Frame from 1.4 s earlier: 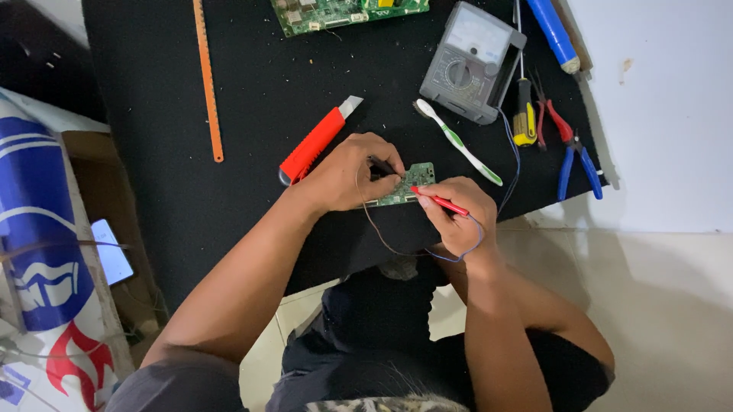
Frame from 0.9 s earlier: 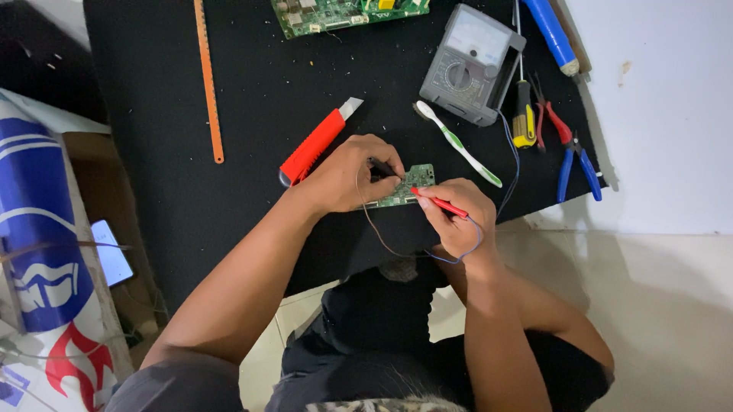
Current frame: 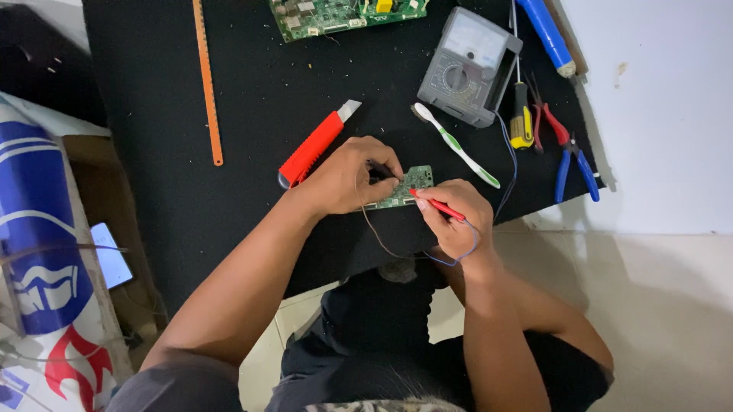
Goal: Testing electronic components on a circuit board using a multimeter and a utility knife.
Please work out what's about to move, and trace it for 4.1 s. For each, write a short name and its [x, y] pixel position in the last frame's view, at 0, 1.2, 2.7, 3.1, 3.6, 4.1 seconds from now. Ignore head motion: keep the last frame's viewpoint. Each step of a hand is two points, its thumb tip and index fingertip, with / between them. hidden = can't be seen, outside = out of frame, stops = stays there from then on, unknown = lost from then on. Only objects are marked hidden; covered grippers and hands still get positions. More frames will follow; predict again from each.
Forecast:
red multimeter probe: [438, 205] [444, 200] [454, 198] [453, 201] [452, 196] [455, 193]
right hand: [419, 199]/[418, 197] [424, 195]/[425, 195] [435, 190]/[433, 189] [437, 192]/[434, 192] [436, 187]/[434, 186] [439, 190]/[439, 184]

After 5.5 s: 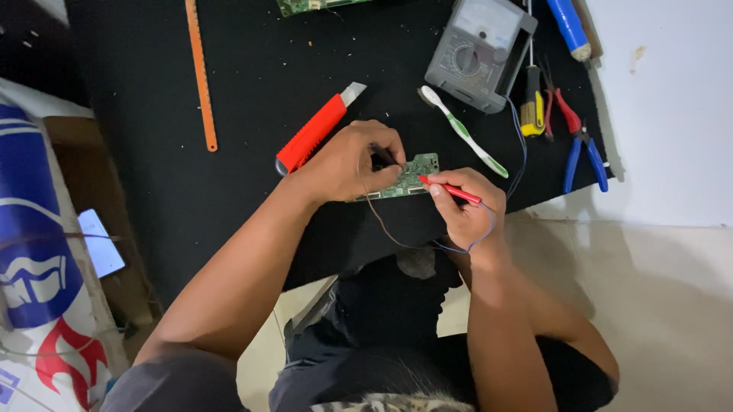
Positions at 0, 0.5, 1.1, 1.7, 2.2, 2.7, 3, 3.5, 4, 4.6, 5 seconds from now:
left hand: [398, 170]/[398, 163] [396, 168]/[400, 161] [396, 168]/[399, 162] [398, 167]/[400, 160] [400, 169]/[402, 163] [401, 169]/[401, 164] [401, 169]/[401, 165] [400, 168]/[402, 164] [400, 170]/[402, 165] [398, 167]/[400, 158] [385, 166]/[385, 157]

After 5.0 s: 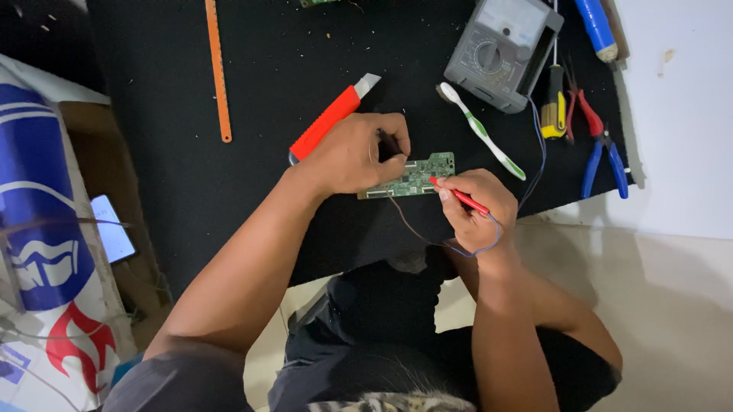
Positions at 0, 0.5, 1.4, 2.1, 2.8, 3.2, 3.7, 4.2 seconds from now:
small green circuit board: [409, 177] [411, 176] [430, 169] [424, 169] [423, 175] stops
red multimeter probe: [460, 196] [454, 179] [475, 167] [477, 164] [487, 180] [478, 191] [451, 210] [447, 209]
left hand: [403, 162]/[403, 153] [405, 158]/[411, 151] [410, 155]/[414, 146] [405, 149]/[409, 136] [409, 162]/[413, 155] [403, 160]/[405, 153] [402, 170]/[401, 163] [403, 173]/[400, 165]
right hand: [442, 186]/[441, 187] [428, 187]/[434, 170] [430, 176]/[463, 151] [432, 173]/[467, 142] [471, 168]/[473, 152] [457, 177]/[461, 171] [424, 194]/[426, 192] [424, 196]/[423, 194]

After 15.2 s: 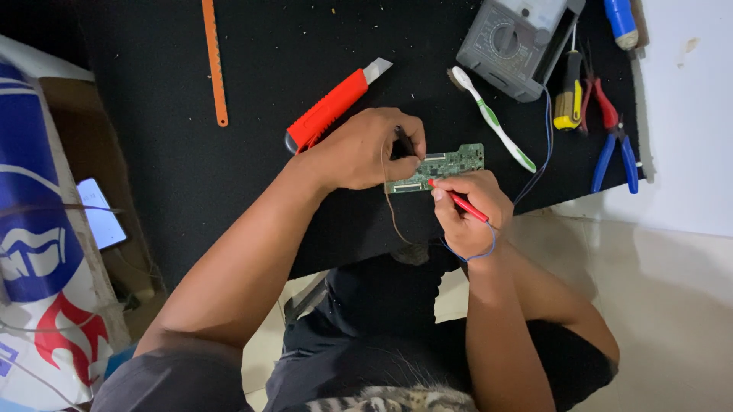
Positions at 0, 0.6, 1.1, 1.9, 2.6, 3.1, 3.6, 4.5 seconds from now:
small green circuit board: [434, 171] [434, 171] [434, 171] [434, 171] [439, 173] [428, 180] [428, 180] [451, 175]
red multimeter probe: [458, 200] [458, 200] [457, 199] [464, 202] [463, 179] [454, 199] [420, 176] [520, 182]
black multimeter probe: [405, 142] [406, 141] [406, 141] [397, 130] [412, 143] [408, 159] [386, 171] [512, 148]
left hand: [425, 155]/[412, 159] [422, 155]/[414, 158] [421, 157]/[413, 157] [407, 150]/[408, 146] [428, 159]/[432, 149] [418, 188]/[423, 167] [400, 180]/[409, 164] [433, 202]/[464, 155]
right hand: [436, 187]/[436, 186] [436, 187]/[436, 185] [435, 186]/[436, 186] [441, 186]/[441, 187] [428, 180]/[448, 148] [431, 192]/[435, 171] [404, 174]/[417, 164] [498, 168]/[501, 157]

